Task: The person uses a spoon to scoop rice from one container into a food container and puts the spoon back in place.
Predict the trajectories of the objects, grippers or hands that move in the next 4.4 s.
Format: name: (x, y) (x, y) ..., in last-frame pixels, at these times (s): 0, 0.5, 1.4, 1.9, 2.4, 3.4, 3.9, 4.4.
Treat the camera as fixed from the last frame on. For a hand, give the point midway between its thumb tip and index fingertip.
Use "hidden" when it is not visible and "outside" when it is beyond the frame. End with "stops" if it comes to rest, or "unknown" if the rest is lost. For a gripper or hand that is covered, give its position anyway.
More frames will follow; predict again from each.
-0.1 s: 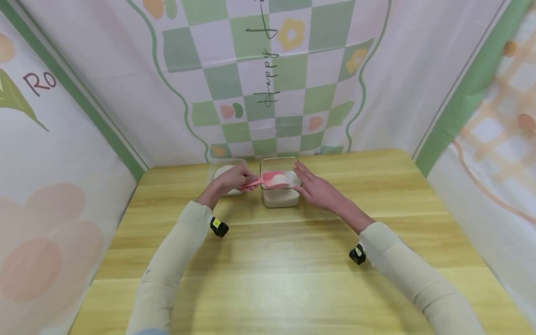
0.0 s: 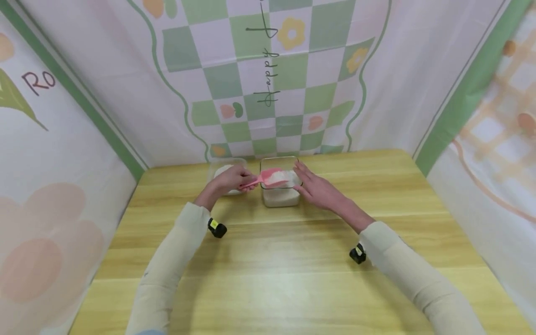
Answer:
pink plastic scoop: (268, 177) (262, 174) (222, 173) (208, 173) (205, 174) (204, 176) (203, 175) (204, 172)
left hand: (266, 183) (259, 183) (223, 180) (212, 181) (208, 182) stops

